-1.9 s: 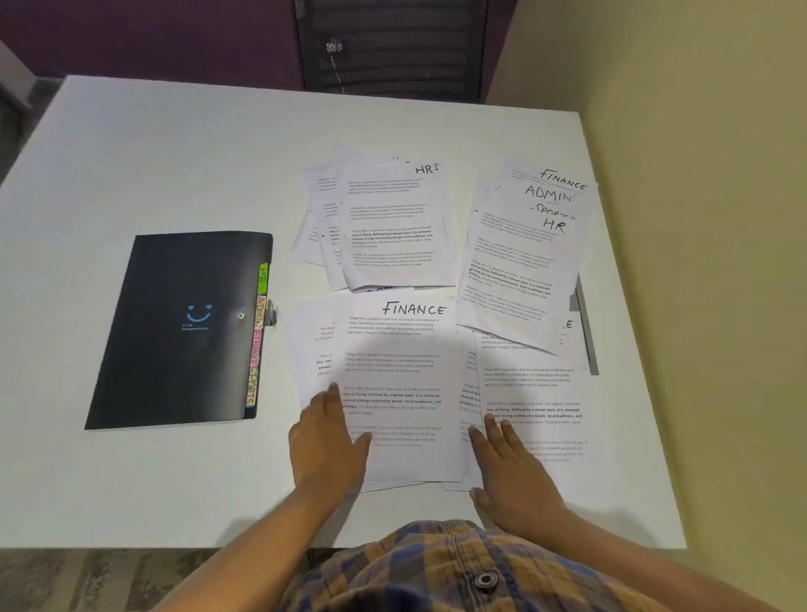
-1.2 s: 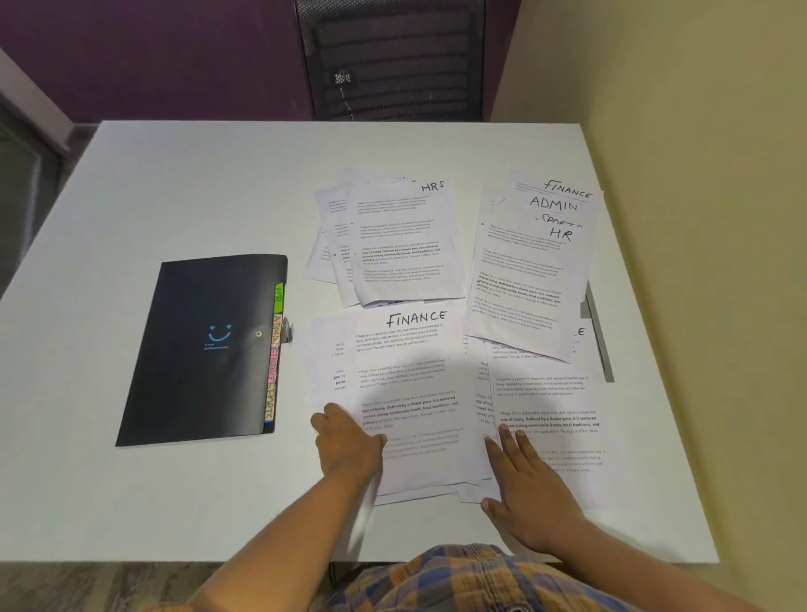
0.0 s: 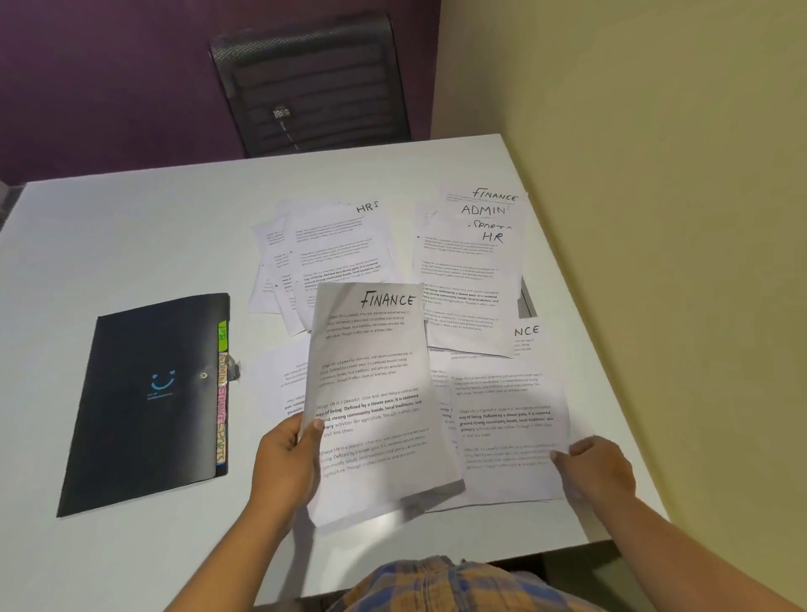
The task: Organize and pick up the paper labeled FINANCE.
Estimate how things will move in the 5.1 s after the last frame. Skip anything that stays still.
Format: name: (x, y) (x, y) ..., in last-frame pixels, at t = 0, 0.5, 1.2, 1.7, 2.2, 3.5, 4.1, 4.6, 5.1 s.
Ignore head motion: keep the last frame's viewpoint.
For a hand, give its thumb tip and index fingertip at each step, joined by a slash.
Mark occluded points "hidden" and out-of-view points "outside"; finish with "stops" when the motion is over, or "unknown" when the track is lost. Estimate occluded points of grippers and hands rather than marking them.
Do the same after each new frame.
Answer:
FINANCE paper stack: (378, 401) (384, 386) (387, 374) (398, 398) (419, 370) (468, 386) (466, 380) (463, 381) (422, 371)
FINANCE sheet: (511, 423) (568, 405) (440, 413) (406, 427) (404, 389) hidden hidden hidden hidden
ADMIN sheet with thin label: (280, 385) (280, 385) (280, 385) (280, 385) (280, 385) (347, 435) (335, 444) (327, 449) (335, 524)
left hand: (319, 419)/(334, 428) (327, 408)/(343, 406) (343, 395)/(359, 390) (338, 416)/(346, 401) (357, 396)/(349, 369) (303, 421)/(296, 437) (287, 443)/(283, 421) (267, 414)/(257, 428) (352, 373)/(360, 374)
right hand: (549, 453)/(571, 452) (628, 472)/(622, 464) (505, 443)/(502, 428) (463, 434)/(457, 414) (448, 402)/(453, 394) (517, 388)/(508, 386) (505, 384)/(520, 405) (504, 390)/(505, 405) (478, 374)/(464, 371)

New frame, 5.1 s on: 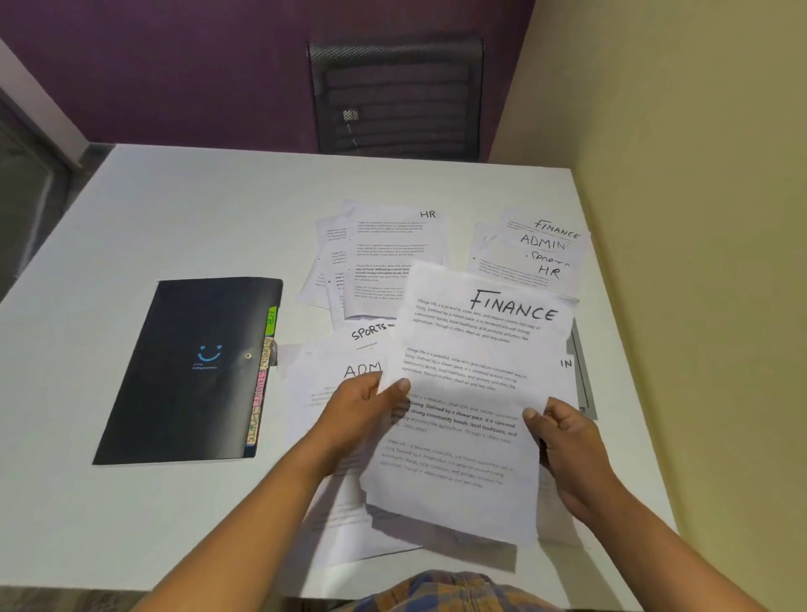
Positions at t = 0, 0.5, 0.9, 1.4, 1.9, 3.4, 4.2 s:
FINANCE paper stack: (469, 397) (414, 395) (409, 396) (412, 392) (431, 397) (457, 357) (471, 297)
ADMIN sheet with bold label: (561, 376) (529, 454) (514, 460) (515, 463) (566, 500) (578, 450) (578, 450)
left hand: (405, 387)/(410, 389) (366, 396)/(371, 391) (362, 396)/(366, 387) (368, 393)/(371, 384) (386, 395)/(389, 387) (408, 375)/(408, 360) (413, 314)/(427, 312)
right hand: (527, 411)/(513, 406) (558, 463)/(598, 476) (553, 479)/(561, 492) (548, 503)/(552, 502) (614, 567)/(621, 540) (507, 382)/(512, 371) (539, 310)/(528, 318)

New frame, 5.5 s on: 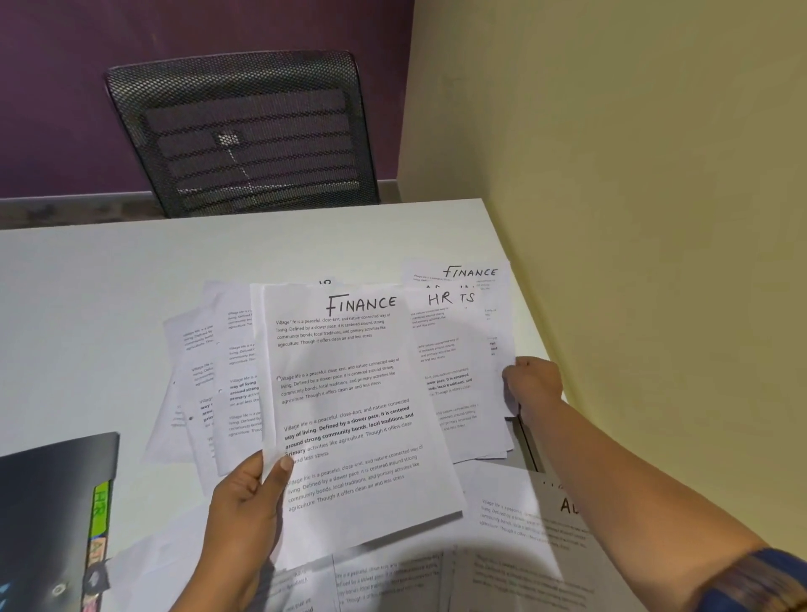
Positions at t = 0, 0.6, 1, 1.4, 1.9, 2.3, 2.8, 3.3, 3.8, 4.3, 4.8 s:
FINANCE paper stack: (353, 416) (340, 444) (317, 504) (384, 587) (399, 601) outside (374, 545) (391, 405) (403, 381) (400, 381) (396, 382)
FINANCE sheet with punch holes: (473, 303) (551, 275) (508, 445) (403, 598) (394, 600) hidden hidden hidden hidden hidden hidden
HR-topped paper pile: (227, 379) (227, 379) (227, 379) (227, 379) (227, 379) (227, 379) (227, 379) (227, 379) (273, 371) (280, 369) (273, 368)
left hand: (290, 460)/(301, 443) (268, 503)/(283, 482) (253, 584)/(270, 552) outside outside outside (316, 583)/(309, 578) (250, 443)/(256, 442) (244, 382)/(208, 409) (268, 399)/(207, 404) (225, 409)/(229, 378)
right hand: (512, 385)/(521, 380) (635, 300)/(622, 288) (634, 526)/(623, 520) outside/(483, 611) outside/(444, 597) outside/(440, 578) (426, 570)/(424, 550) (437, 423)/(434, 418) (435, 394)/(435, 395) stops

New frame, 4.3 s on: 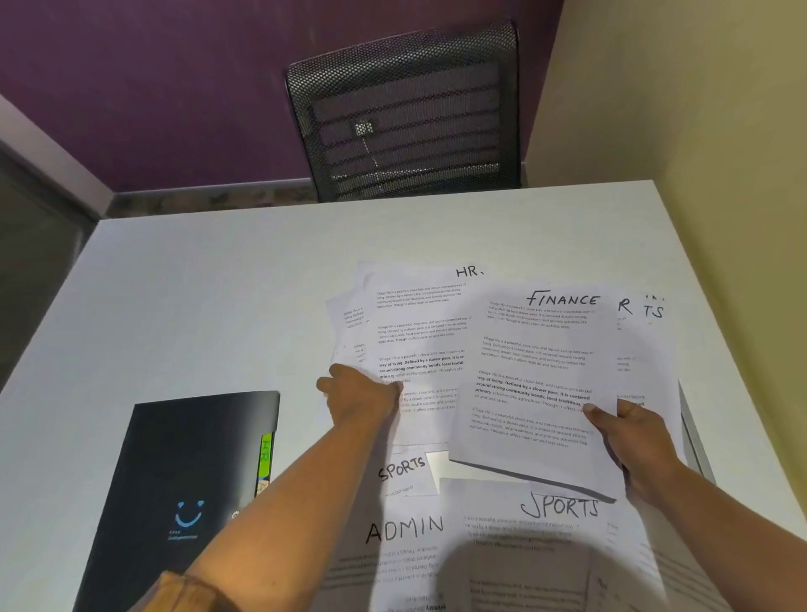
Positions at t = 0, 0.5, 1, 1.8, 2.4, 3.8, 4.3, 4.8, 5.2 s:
FINANCE paper stack: (540, 385) (536, 386) (537, 385) (537, 384) (541, 383) (537, 459) outside outside outside
FINANCE sheet with bold label: hidden hidden hidden hidden hidden (488, 535) outside outside outside
HR-topped paper pile: (420, 356) (415, 354) (407, 364) (412, 365) (416, 366) (423, 394) stops
left hand: (405, 383)/(350, 379) (367, 387)/(374, 358) (362, 382)/(365, 362) (377, 375)/(344, 355) (360, 382)/(323, 390) (373, 578)/(396, 573) outside outside outside
right hand: (583, 406)/(581, 401) (583, 405)/(580, 402) (584, 404)/(580, 401) (584, 402)/(582, 400) (582, 404)/(581, 397) (583, 494)/(573, 481) outside outside outside

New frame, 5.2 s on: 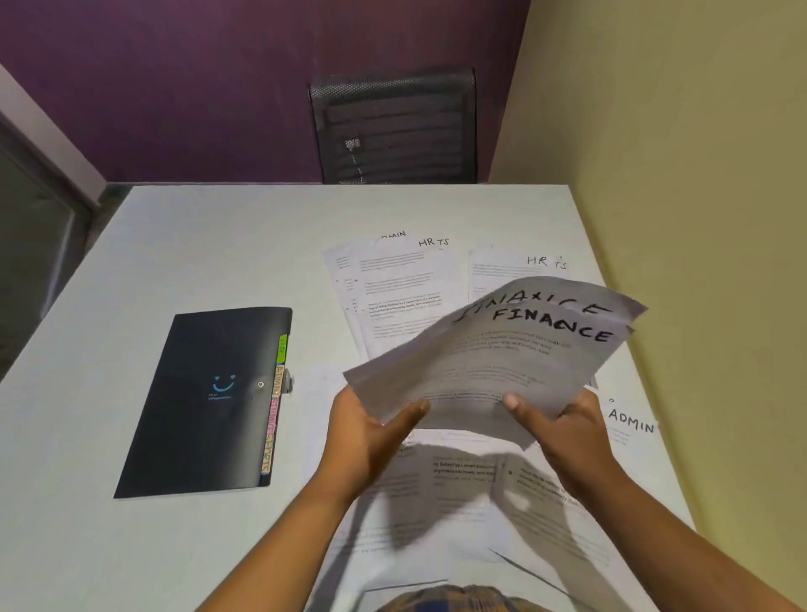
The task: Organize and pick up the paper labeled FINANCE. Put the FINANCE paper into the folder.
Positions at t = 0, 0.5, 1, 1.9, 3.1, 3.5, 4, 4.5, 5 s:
FINANCE paper stack: (492, 366) (466, 402) (430, 411) (418, 452) (296, 375) (276, 342) (238, 373) (219, 379) hidden
left hand: (428, 401)/(407, 371) (415, 405)/(421, 396) (383, 414)/(381, 396) (266, 451)/(224, 412) (179, 449)/(187, 388) (193, 430)/(193, 384) (198, 431)/(196, 383) (207, 437)/(201, 391) (279, 445)/(248, 404)
right hand: (505, 396)/(514, 375) (503, 411)/(506, 374) (480, 430)/(480, 439) (458, 487)/(450, 482) (344, 406)/(336, 392) (327, 364)/(316, 375) (275, 371)/(271, 376) (252, 399)/(254, 370) (353, 447)/(352, 439)

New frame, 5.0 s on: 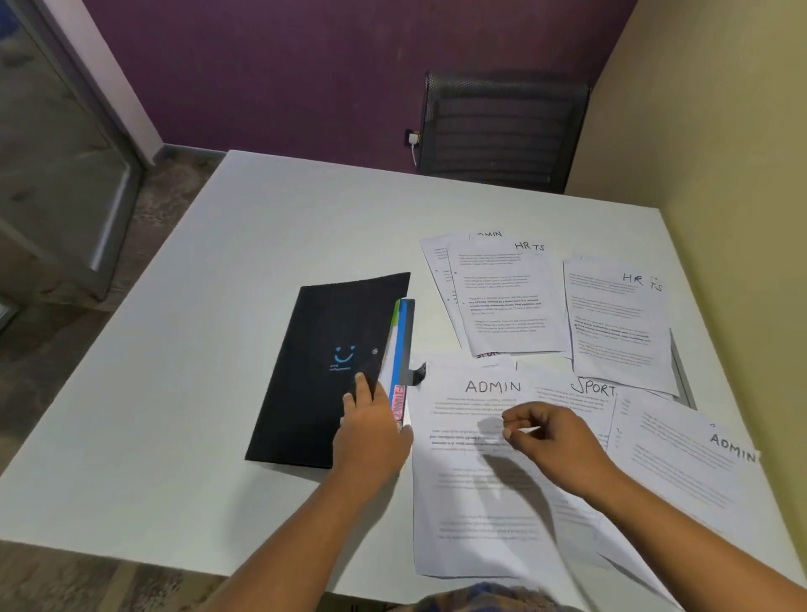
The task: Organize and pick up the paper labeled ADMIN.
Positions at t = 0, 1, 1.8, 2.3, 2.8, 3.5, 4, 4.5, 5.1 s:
ADMIN sheet with thin label: (482, 467) (506, 473) (530, 484) (511, 474) (490, 426) (516, 392) (618, 409) (608, 408) (587, 368)
ADMIN sheet with bold label: (675, 492) (683, 512) (676, 512) (704, 474) (638, 435) (532, 441) (616, 421) (599, 416) (579, 378)
left hand: (412, 421)/(377, 377) (479, 507)/(431, 491) (467, 472)/(448, 477) (445, 461)/(448, 474) (422, 407)/(433, 414) (467, 411)/(477, 393) (518, 403)/(538, 385) (550, 411)/(566, 394) (539, 391)/(548, 383)
right hand: (504, 433)/(502, 425) (726, 531)/(753, 520) (746, 534)/(758, 545) (770, 502)/(784, 512) (703, 467)/(702, 461) (574, 446)/(570, 417) (640, 422)/(641, 423) (634, 438)/(637, 416) (635, 411)/(637, 413)

